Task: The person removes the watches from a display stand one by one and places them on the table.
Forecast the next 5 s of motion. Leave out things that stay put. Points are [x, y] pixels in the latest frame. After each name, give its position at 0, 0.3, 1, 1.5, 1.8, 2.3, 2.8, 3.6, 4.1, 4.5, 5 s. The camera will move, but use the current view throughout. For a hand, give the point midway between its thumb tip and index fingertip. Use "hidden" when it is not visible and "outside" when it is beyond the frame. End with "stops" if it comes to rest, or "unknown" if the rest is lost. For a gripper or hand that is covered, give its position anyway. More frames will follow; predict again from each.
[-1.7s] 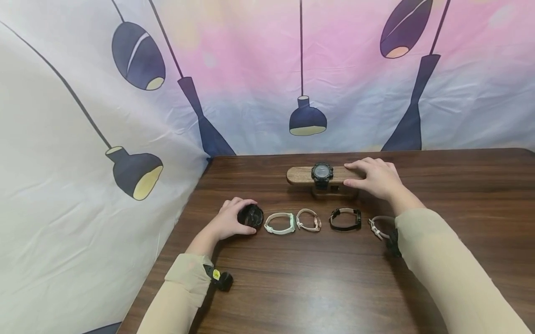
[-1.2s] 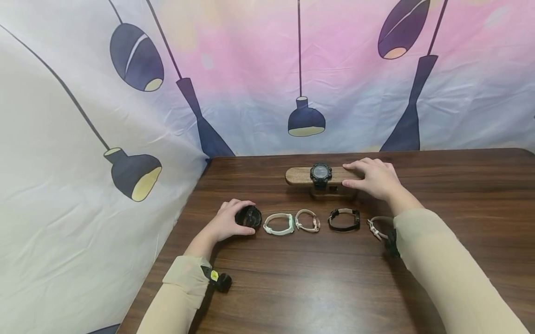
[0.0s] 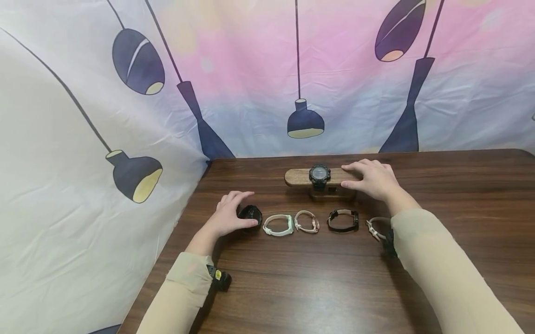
black digital watch with round grey face: [319, 175] [319, 175] [319, 175] [319, 175] [319, 175] [319, 175] [319, 175] [319, 175] [318, 174] [311, 174] [302, 175]
left hand: [249, 207] [251, 199] [263, 187] [276, 179] [283, 177] [295, 176] [306, 175] [318, 174] [317, 175] [310, 175] [301, 175]

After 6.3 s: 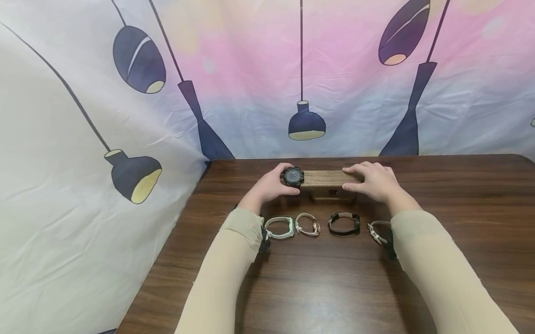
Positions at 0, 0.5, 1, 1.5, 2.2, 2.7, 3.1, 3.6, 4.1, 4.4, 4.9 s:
black digital watch with round grey face: [293, 176] [285, 177] [273, 178] [261, 177] [248, 180] [235, 185] [230, 190] [226, 195] [222, 204] [222, 207] [223, 210]
left hand: [290, 179] [283, 178] [269, 180] [257, 176] [245, 178] [231, 183] [225, 187] [220, 192] [217, 202] [218, 205] [219, 209]

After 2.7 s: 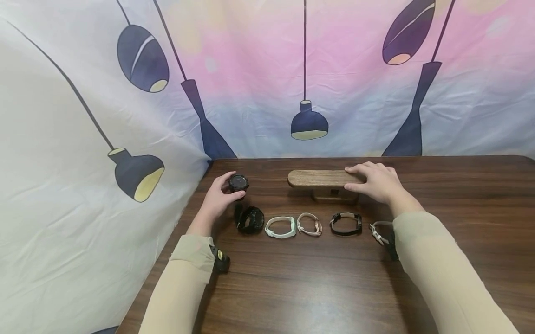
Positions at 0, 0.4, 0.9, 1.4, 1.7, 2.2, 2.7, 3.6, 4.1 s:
black digital watch with round grey face: [237, 184] [232, 190] [228, 194] [224, 202] [224, 206] [225, 209] [228, 214] stops
left hand: [233, 182] [227, 186] [223, 191] [219, 201] [220, 204] [221, 208] [225, 213] [225, 210] [221, 203]

